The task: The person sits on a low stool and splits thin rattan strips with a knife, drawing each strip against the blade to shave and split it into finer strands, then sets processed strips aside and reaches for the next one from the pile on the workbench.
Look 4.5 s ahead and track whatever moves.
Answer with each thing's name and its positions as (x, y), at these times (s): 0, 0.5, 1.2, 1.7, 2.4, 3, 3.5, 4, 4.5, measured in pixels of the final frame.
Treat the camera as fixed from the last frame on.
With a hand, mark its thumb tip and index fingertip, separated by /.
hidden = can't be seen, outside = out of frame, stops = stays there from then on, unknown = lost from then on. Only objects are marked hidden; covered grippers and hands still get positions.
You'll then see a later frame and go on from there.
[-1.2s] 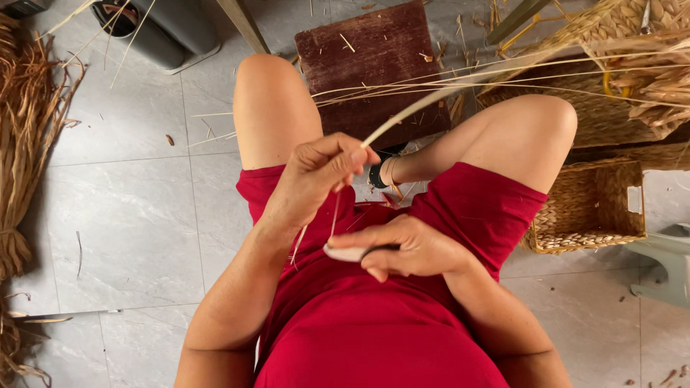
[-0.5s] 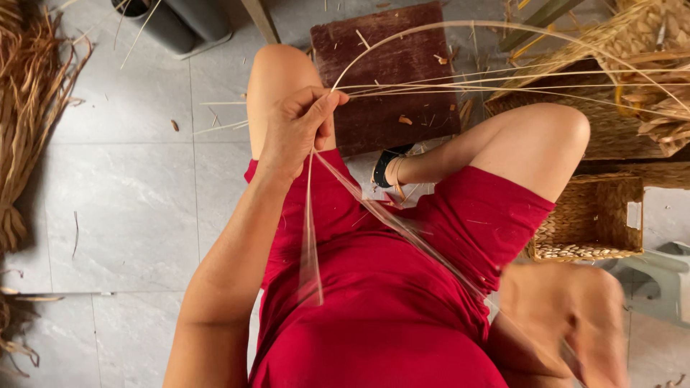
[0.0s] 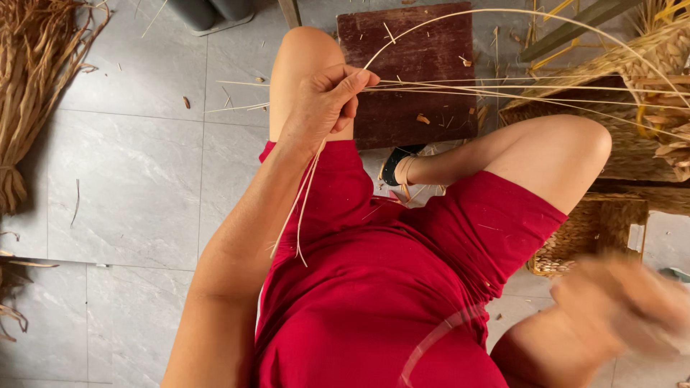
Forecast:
black-handled knife: (640, 332) (413, 186) (411, 184) (458, 176) (469, 182) (419, 189) (423, 188) (503, 183) (462, 185)
long pale rattan strip: (442, 18) (470, 56) (462, 112) (457, 124) (457, 130) (484, 114) (467, 119) (421, 141) (413, 144)
thin curled rattan shaving: (437, 334) (400, 270) stops
left hand: (362, 73)/(373, 82) (368, 112)/(380, 114) (302, 173)/(313, 162) (303, 166)/(309, 159) (274, 171)/(283, 163) (329, 169)/(336, 163) (323, 175)/(333, 166) (281, 174)/(289, 172) (326, 170)/(336, 167)
right hand: (594, 319)/(599, 298) (395, 162)/(402, 113) (398, 156)/(397, 132) (458, 138)/(459, 117) (470, 144)/(471, 120) (404, 159)/(404, 135) (407, 161)/(409, 134) (511, 142)/(517, 118) (455, 150)/(461, 123)

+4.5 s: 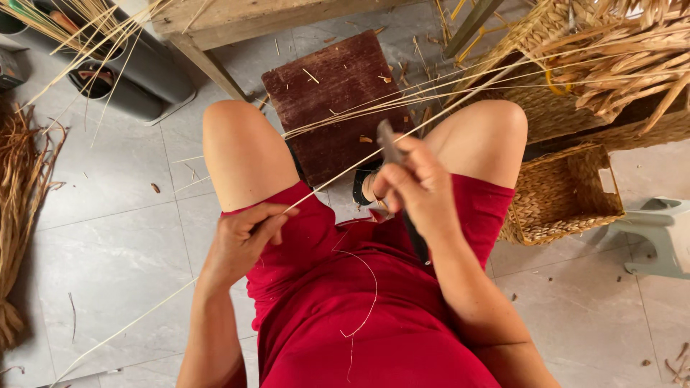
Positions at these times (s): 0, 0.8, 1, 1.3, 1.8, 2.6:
black-handled knife: (404, 194) (547, 175) (517, 170) (388, 202) (373, 201) (552, 152)
long pale rattan strip: (350, 170) (308, 177) (310, 140) (381, 154) (377, 149) (246, 72)
left hand: (282, 217)/(291, 211) (236, 234)/(245, 231) (256, 210)/(268, 205) (327, 197)/(334, 191) (312, 190)/(318, 190) (246, 149)/(256, 151)
right hand: (387, 165)/(385, 139) (578, 134)/(597, 113) (527, 135)/(528, 125) (372, 182)/(364, 151) (353, 188)/(345, 165) (559, 113)/(555, 105)

